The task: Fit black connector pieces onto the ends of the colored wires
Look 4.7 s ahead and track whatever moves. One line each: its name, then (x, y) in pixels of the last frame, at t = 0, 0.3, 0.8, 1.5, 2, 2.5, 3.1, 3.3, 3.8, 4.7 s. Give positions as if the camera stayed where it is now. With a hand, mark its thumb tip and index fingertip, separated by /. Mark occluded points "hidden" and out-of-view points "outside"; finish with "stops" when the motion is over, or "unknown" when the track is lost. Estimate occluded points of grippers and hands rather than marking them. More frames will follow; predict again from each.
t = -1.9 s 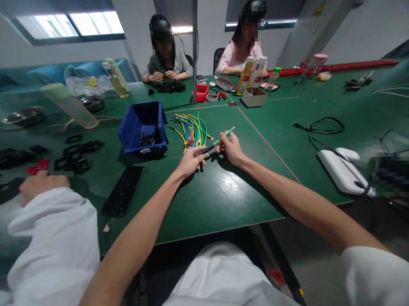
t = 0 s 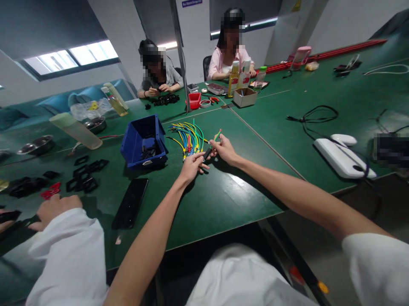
short green-yellow wire: (216, 138) (215, 140) (210, 142) (206, 143) stops
black connector sleeve: (208, 152) (209, 156) (205, 159) (204, 160) (202, 161) (202, 160) (203, 162) (203, 162) stops
left hand: (205, 159)/(209, 154) (206, 159)/(207, 157) (206, 159)/(206, 161) stops
right hand: (209, 142)/(214, 142) (207, 143)/(211, 142) (205, 146)/(204, 142) (201, 155)/(201, 146) (202, 155)/(200, 140) (202, 155)/(198, 143) (201, 156)/(199, 144) stops

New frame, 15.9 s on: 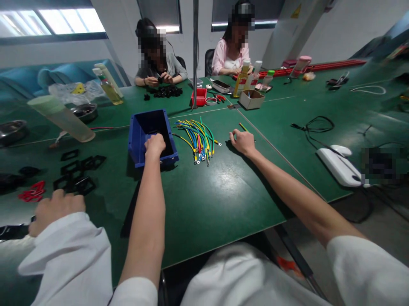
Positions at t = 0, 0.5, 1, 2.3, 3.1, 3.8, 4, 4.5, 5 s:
long green wire: (210, 133) (210, 132) (217, 124) (226, 131) (232, 127) (231, 124) (234, 123) stops
black connector sleeve: hidden hidden hidden hidden hidden (166, 142) (166, 144) (168, 150) (153, 157)
left hand: (161, 144)/(163, 141) (162, 143)/(163, 142) (163, 141)/(165, 140) (168, 138)/(162, 142) (167, 145)/(169, 141) (168, 142)/(169, 139) (170, 144)/(170, 142) (170, 149)/(170, 146) (160, 156)/(161, 152)
right hand: (231, 134)/(234, 136) (212, 138)/(215, 140) (217, 128)/(218, 136) (218, 134)/(224, 128) (213, 149)/(218, 138) (215, 146)/(219, 144) stops

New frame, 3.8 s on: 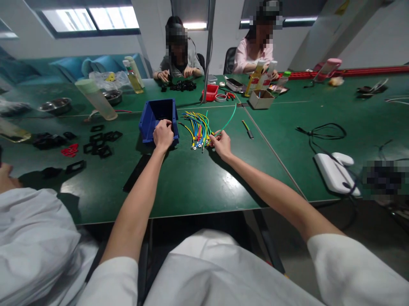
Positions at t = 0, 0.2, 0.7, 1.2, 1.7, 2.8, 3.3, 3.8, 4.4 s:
black connector sleeve: (169, 126) (169, 127) (169, 132) (156, 136) (158, 137) (162, 135) (161, 137) (172, 139) (174, 139)
left hand: (170, 126)/(172, 124) (171, 128)/(172, 126) (170, 131)/(172, 129) (161, 135)/(163, 132) (160, 135)/(161, 131) (164, 134)/(166, 132) (164, 136)/(165, 134) (174, 139)/(175, 137) (174, 139)/(176, 137)

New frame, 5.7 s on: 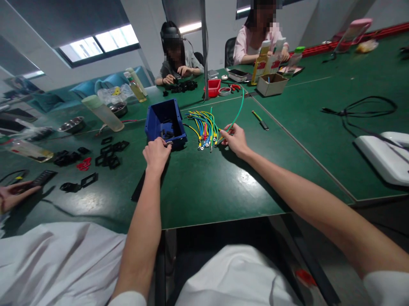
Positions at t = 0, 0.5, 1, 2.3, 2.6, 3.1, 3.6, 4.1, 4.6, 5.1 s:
long green wire: (239, 110) (234, 112) (230, 114) (215, 113) (218, 116) (223, 113) (227, 113) (226, 112) (227, 116) (231, 116)
black connector sleeve: (168, 143) (166, 139) (167, 142) (193, 147) (197, 147) (194, 144) (196, 146) (199, 149) (199, 148) (204, 146)
left hand: (169, 146)/(164, 146) (167, 143)/(164, 144) (167, 146)/(164, 144) (196, 145)/(197, 146) (198, 143)/(200, 144) (198, 145)/(197, 145) (198, 146)/(200, 143) (203, 150)/(204, 150) (203, 149)/(206, 146) (207, 149)/(210, 144)
right hand: (219, 131)/(225, 130) (217, 132)/(222, 132) (214, 134)/(219, 132) (209, 141)/(214, 141) (209, 139)/(215, 140) (206, 138)/(210, 139) (208, 137)/(213, 138) (206, 137)/(212, 138) (207, 135)/(211, 135) (212, 132)/(215, 133)

